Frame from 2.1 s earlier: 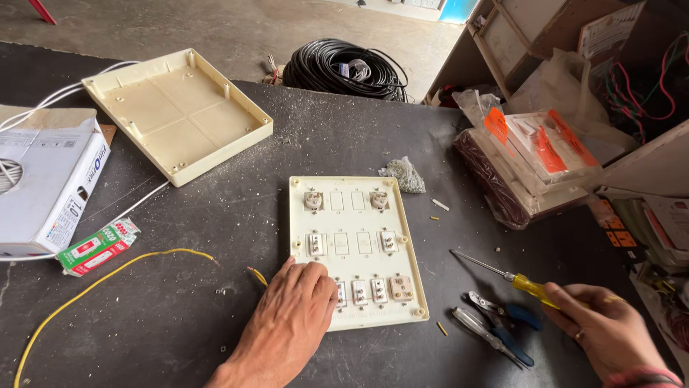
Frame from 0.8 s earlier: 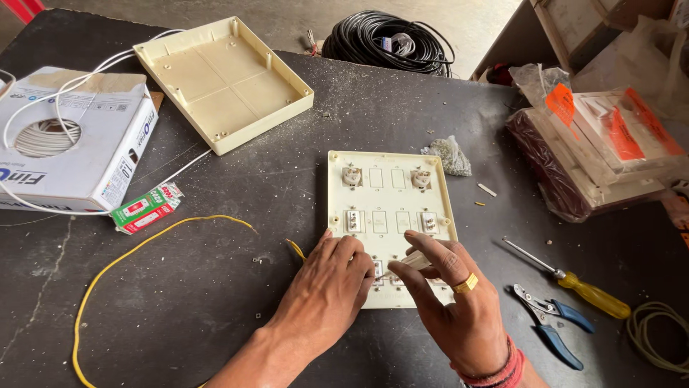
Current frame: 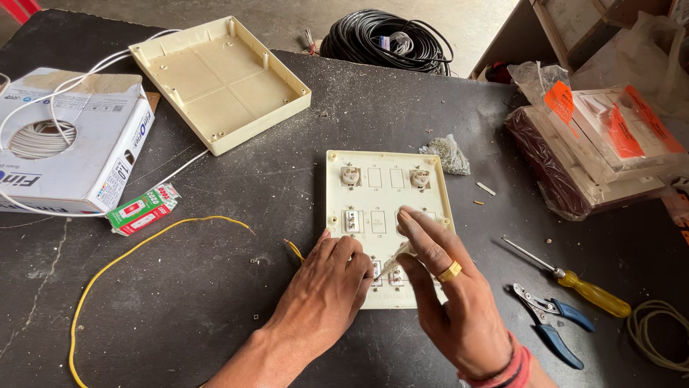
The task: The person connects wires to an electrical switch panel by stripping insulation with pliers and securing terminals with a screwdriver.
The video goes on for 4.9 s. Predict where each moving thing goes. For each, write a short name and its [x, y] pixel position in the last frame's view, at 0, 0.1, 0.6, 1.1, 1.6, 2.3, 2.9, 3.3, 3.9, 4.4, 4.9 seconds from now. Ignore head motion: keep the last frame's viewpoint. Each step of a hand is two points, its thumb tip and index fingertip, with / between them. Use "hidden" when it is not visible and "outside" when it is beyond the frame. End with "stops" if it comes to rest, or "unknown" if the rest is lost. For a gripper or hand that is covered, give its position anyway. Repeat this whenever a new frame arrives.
cream switch panel: [385, 224] [386, 224] [386, 220] [391, 209] [394, 211] [391, 209] [394, 211] [393, 220] [409, 228] [389, 223] [387, 222]
clear tester screwdriver: [396, 259] [397, 260] [390, 255] hidden hidden [394, 247] [395, 250] [408, 248] [425, 245] [449, 248] [462, 244]
left hand: [369, 277]/[360, 268] [367, 278]/[359, 271] [365, 275]/[358, 269] [363, 277]/[358, 271] [368, 271]/[362, 262] [368, 267]/[361, 264] [369, 268]/[360, 264] [371, 266]/[362, 259] [374, 273]/[369, 265] [364, 283]/[359, 263] [400, 289]/[395, 274]
right hand: [405, 270]/[407, 223] [399, 270]/[401, 221] [392, 276]/[385, 230] [392, 266]/[386, 215] [386, 258]/[386, 209] [393, 264]/[387, 219] [394, 270]/[388, 220] [392, 276]/[384, 226] [431, 253]/[439, 212] [454, 259]/[458, 220] [467, 252]/[470, 213]

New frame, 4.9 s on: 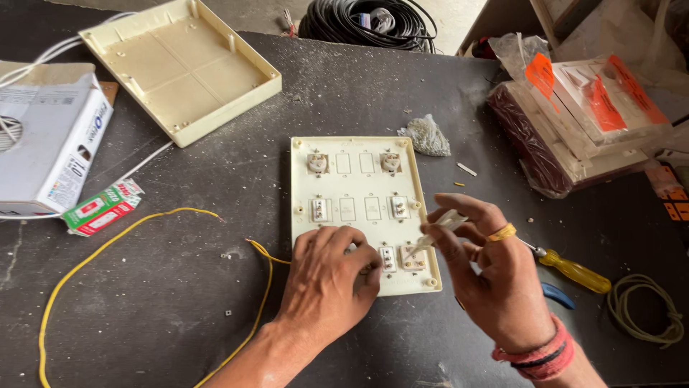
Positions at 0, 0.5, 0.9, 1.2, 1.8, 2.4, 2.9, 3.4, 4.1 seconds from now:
clear tester screwdriver: [436, 232] [421, 241] [418, 245] [420, 246] [419, 250] [420, 253] [410, 253] stops
right hand: [437, 241]/[439, 200] [427, 250]/[429, 216] [420, 257]/[424, 226] [418, 260]/[425, 227] [418, 262]/[425, 227] [413, 264]/[417, 213] [403, 265]/[405, 219] [414, 262]/[412, 215] [411, 258]/[423, 214]

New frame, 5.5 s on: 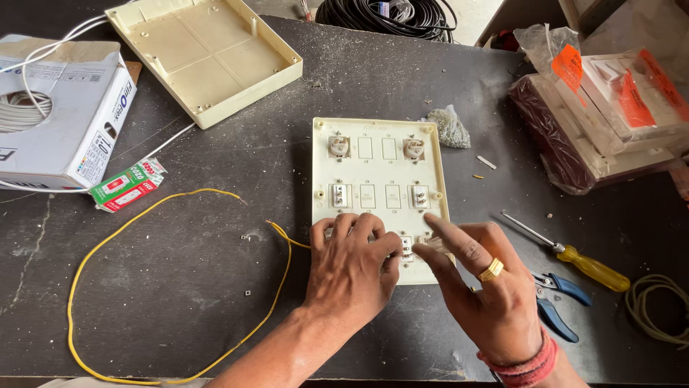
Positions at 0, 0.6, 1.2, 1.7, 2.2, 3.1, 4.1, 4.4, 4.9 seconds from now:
clear tester screwdriver: [435, 244] [431, 240] [475, 238] [463, 243] [461, 244] [461, 224] [472, 211] [473, 208] [465, 212]
yellow wire: [70, 329] [70, 329] [70, 329] [70, 329] [29, 348] [139, 319] [145, 319] [159, 316] [160, 315]
left hand: [394, 260]/[390, 256] [394, 258]/[389, 253] [342, 248]/[336, 199] [292, 230]/[247, 221] [299, 203]/[288, 203] [408, 221]/[412, 212] [414, 213]/[413, 207] [409, 210]/[408, 203] [406, 210]/[410, 198]
right hand: [425, 249]/[432, 211] [426, 249]/[430, 212] [447, 231]/[465, 208] [436, 240]/[453, 227] [433, 238]/[450, 227] [428, 220]/[433, 213] [452, 210]/[449, 193] [452, 207]/[449, 196] [443, 212]/[439, 199]

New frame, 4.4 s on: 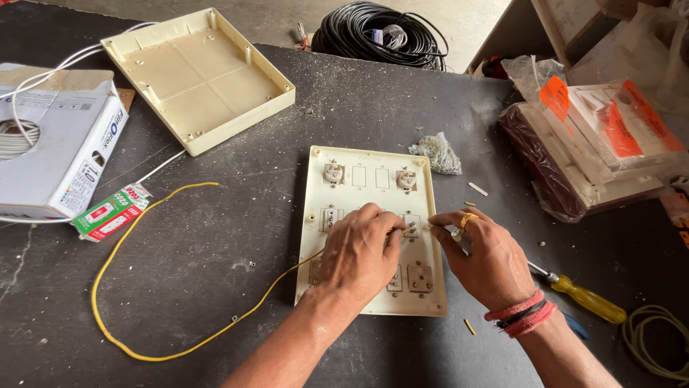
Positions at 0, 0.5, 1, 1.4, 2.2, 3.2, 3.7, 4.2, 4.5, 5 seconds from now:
clear tester screwdriver: [456, 235] [448, 239] [447, 241] [446, 243] [440, 214] [442, 215] [437, 214] [439, 217] [441, 216] [432, 221]
right hand: [436, 234]/[433, 223] [428, 239]/[424, 226] [431, 242]/[423, 227] [427, 244]/[422, 227] [446, 211]/[456, 178] [441, 208]/[464, 181] [449, 202]/[464, 154] [444, 210]/[454, 164] [432, 213]/[447, 166] [440, 205]/[448, 165]

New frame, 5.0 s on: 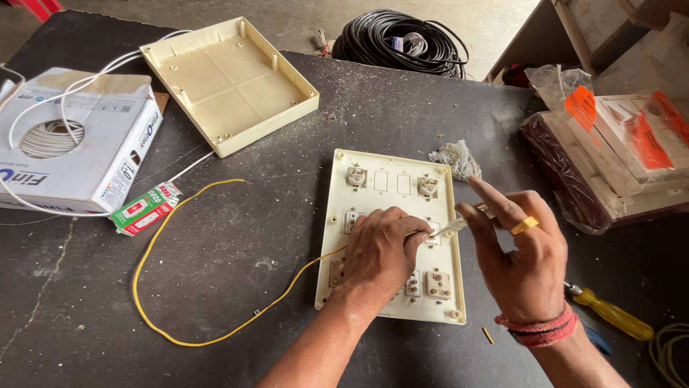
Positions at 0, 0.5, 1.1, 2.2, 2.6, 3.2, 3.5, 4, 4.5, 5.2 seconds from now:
cream switch panel: [391, 231] [390, 231] [390, 233] [389, 233] [389, 235] [389, 236] [360, 239] stops
clear tester screwdriver: [459, 224] [458, 223] [454, 220] [453, 217] [457, 220] [460, 219] [520, 205] [494, 244] stops
blue-handled wire stripper pliers: [595, 339] [595, 339] [595, 339] [595, 339] [595, 339] [595, 339] [595, 339] [595, 339] [549, 332] [484, 280]
yellow wire: [172, 341] [173, 340] [174, 342] [170, 343] [171, 349] [172, 347] [169, 337] [157, 326] [127, 316] [117, 308]
left hand: [426, 238]/[425, 233] [425, 238]/[425, 233] [423, 238]/[423, 232] [424, 239]/[422, 233] [422, 243]/[420, 237] [423, 245]/[421, 238] [381, 218]/[385, 205] [344, 247]/[341, 229] [324, 245]/[323, 242] [308, 241]/[304, 239]
right hand: [466, 210]/[477, 170] [472, 211]/[481, 167] [462, 217]/[467, 167] [450, 222]/[466, 180] [452, 223]/[470, 190] [454, 219]/[477, 189] [529, 193]/[558, 170] [505, 263]/[529, 257] [534, 338]/[541, 315] [470, 294]/[464, 268]

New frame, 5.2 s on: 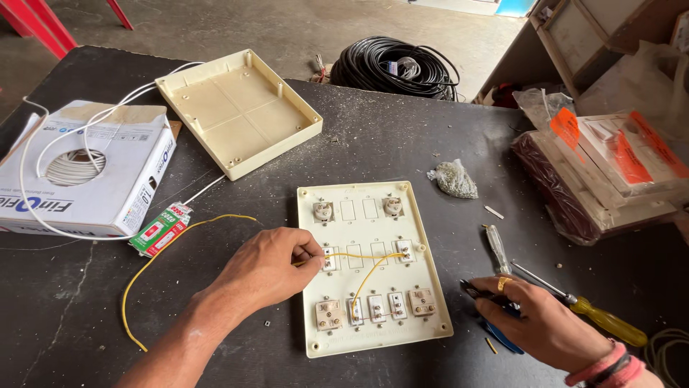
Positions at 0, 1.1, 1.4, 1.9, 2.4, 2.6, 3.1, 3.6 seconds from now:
blue-handled wire stripper pliers: [493, 307] [333, 306] [319, 306] [303, 302] [295, 297] [298, 295] [286, 290] [299, 284]
right hand: [477, 310]/[470, 285] [360, 334]/[357, 327] [341, 326]/[351, 338] [344, 312]/[351, 329] [344, 322]/[369, 331] [350, 344]/[371, 323] [336, 285]/[344, 310] [334, 287]/[342, 292]

